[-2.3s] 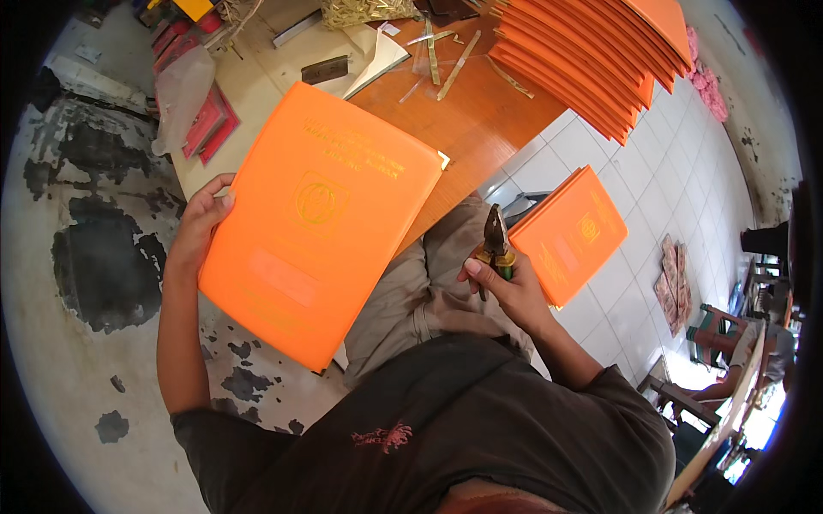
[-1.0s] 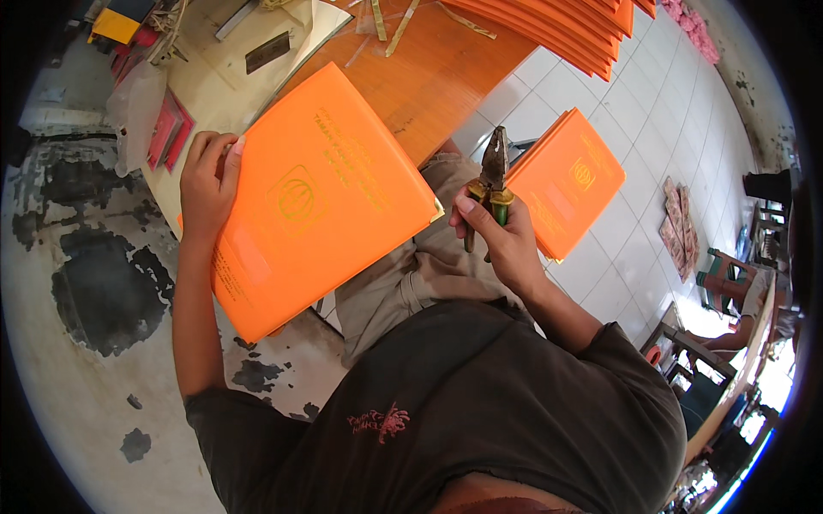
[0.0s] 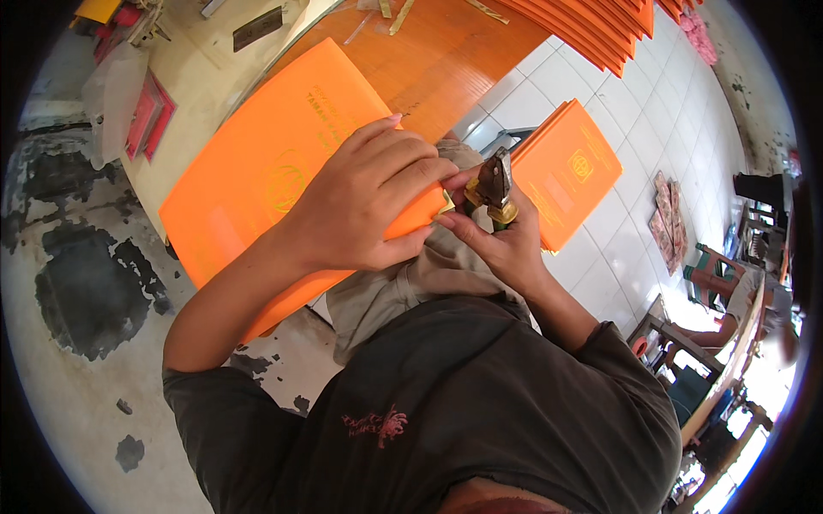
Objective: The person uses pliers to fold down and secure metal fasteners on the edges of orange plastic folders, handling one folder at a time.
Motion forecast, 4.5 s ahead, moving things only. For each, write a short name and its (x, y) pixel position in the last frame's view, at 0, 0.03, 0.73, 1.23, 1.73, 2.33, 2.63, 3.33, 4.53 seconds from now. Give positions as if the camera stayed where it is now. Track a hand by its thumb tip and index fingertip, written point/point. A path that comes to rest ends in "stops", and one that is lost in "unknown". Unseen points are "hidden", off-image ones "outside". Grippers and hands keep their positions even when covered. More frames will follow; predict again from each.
green-handled pliers: (492, 195) (493, 193) (490, 178) (488, 178) (489, 181) (497, 183) (498, 186) (504, 249) (497, 256)
left hand: (422, 224)/(450, 171) (422, 224)/(452, 170) (423, 222)/(441, 178) (424, 222)/(444, 178) (425, 224)/(445, 183) (426, 221)/(448, 184) (428, 222)/(447, 186) (432, 222)/(449, 187) (437, 221)/(455, 190)
right hand: (443, 223)/(451, 186) (443, 222)/(450, 185) (453, 194)/(450, 197) (451, 196)/(452, 200) (451, 199)/(455, 194) (458, 198)/(458, 199) (456, 198)/(454, 201) (485, 267)/(478, 257) (478, 278)/(490, 244)

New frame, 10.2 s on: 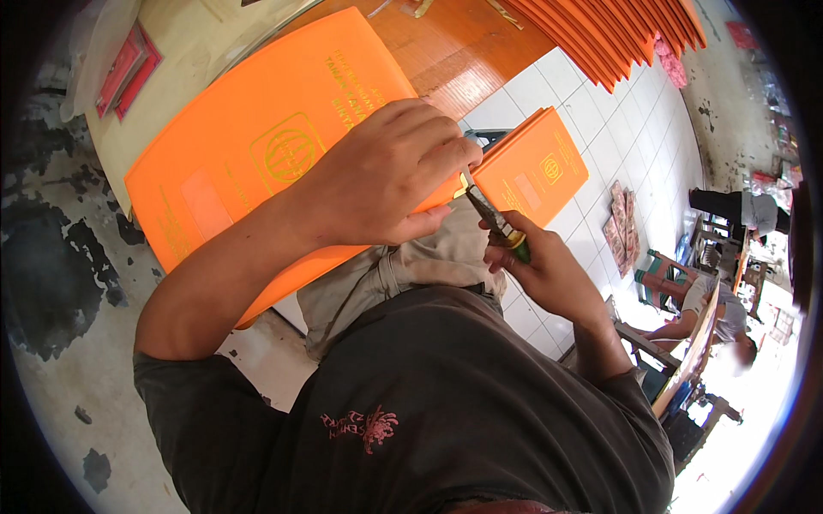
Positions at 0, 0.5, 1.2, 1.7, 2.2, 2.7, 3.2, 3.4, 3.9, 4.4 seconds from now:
green-handled pliers: (507, 231) (530, 188) (526, 180) (528, 171) (531, 171) (530, 170) (530, 168) (528, 169) stops
left hand: (442, 205)/(471, 161) (449, 196)/(459, 161) (451, 199)/(456, 164) (456, 201)/(455, 168) (457, 203)/(460, 167) (456, 200)/(453, 168) (456, 199)/(449, 172) stops
right hand: (489, 252)/(493, 231) (529, 203)/(506, 176) (535, 183)/(504, 166) (537, 176)/(508, 162) (541, 176)/(511, 162) (542, 179)/(533, 162) (528, 180)/(542, 168) (524, 182)/(540, 169) (539, 178)/(528, 167) (538, 182)/(527, 171)

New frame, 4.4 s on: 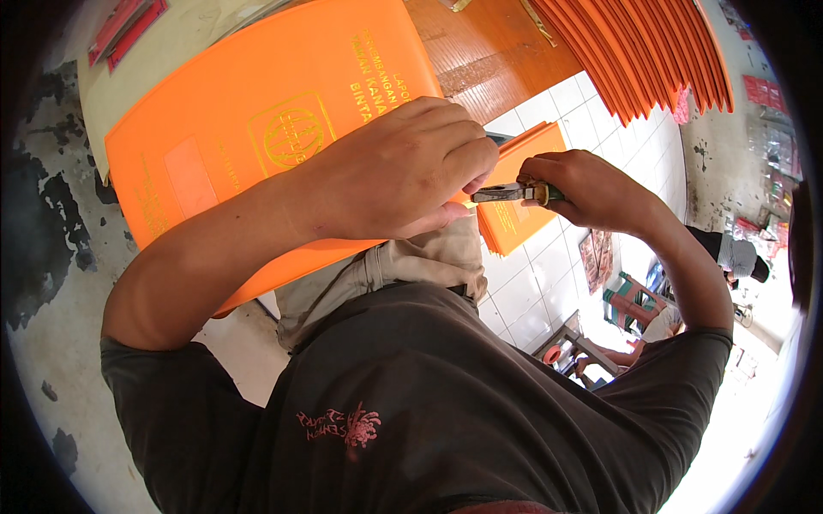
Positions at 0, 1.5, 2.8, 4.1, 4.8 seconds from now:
green-handled pliers: (531, 191) (486, 219) (443, 196) outside outside
left hand: (460, 208)/(464, 183) (437, 223)/(462, 206) (431, 215)/(461, 190) (438, 211)/(467, 184) (453, 176)/(476, 145)
right hand: (540, 200)/(531, 187) (480, 226)/(465, 235) (443, 179)/(424, 194) outside (538, 1)/(548, 2)

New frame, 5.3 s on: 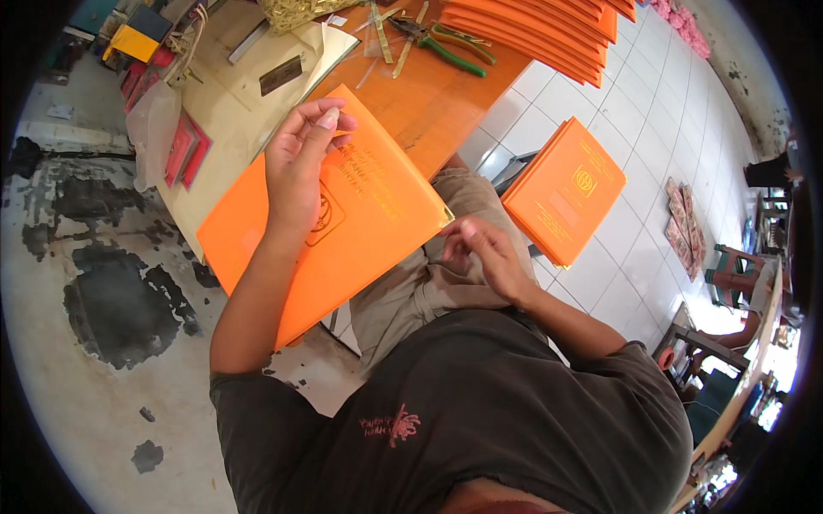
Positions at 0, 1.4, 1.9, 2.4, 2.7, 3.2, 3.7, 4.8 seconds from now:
orange folder with gold lettering: (324, 216) (310, 212) (279, 199) (181, 97) (148, 47) (269, 152) (306, 164) (311, 144)
left hand: (330, 114)/(342, 105) (277, 135)/(259, 143) (212, 116)/(204, 135) (74, 105)/(94, 105) (62, 130)/(75, 112) (192, 218)/(185, 200) (252, 244)/(240, 223) (384, 188)/(397, 168)
right hand: (465, 226)/(442, 229) (378, 236)/(358, 252) (328, 202)/(326, 211) outside unknown

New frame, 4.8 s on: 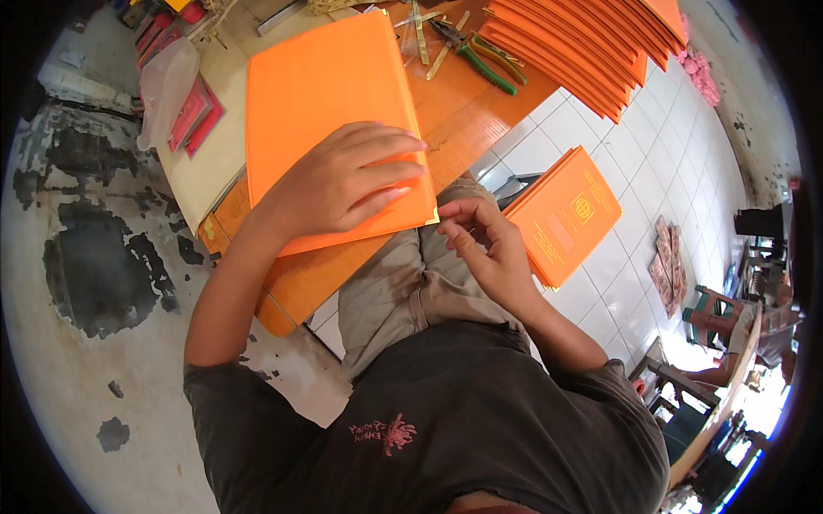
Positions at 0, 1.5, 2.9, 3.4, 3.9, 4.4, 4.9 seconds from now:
orange folder with gold lettering: (334, 131) (354, 139) (347, 135) (351, 133) (353, 136) stops
green-handled pliers: (475, 53) (475, 53) (475, 48) (542, 126) (499, 231) (493, 233) (521, 238)
left hand: (401, 188)/(417, 170) (462, 162)/(455, 153) (476, 214)/(473, 170) (470, 211)/(467, 176) (466, 211)/(465, 176) (462, 211)/(464, 176) (461, 213)/(471, 181)
right hand: (450, 227)/(446, 213) (468, 214)/(477, 194) (480, 62)/(493, 53) (526, 165)/(522, 133) (471, 264)/(488, 232) (468, 262)/(486, 230) (502, 260)/(502, 236)

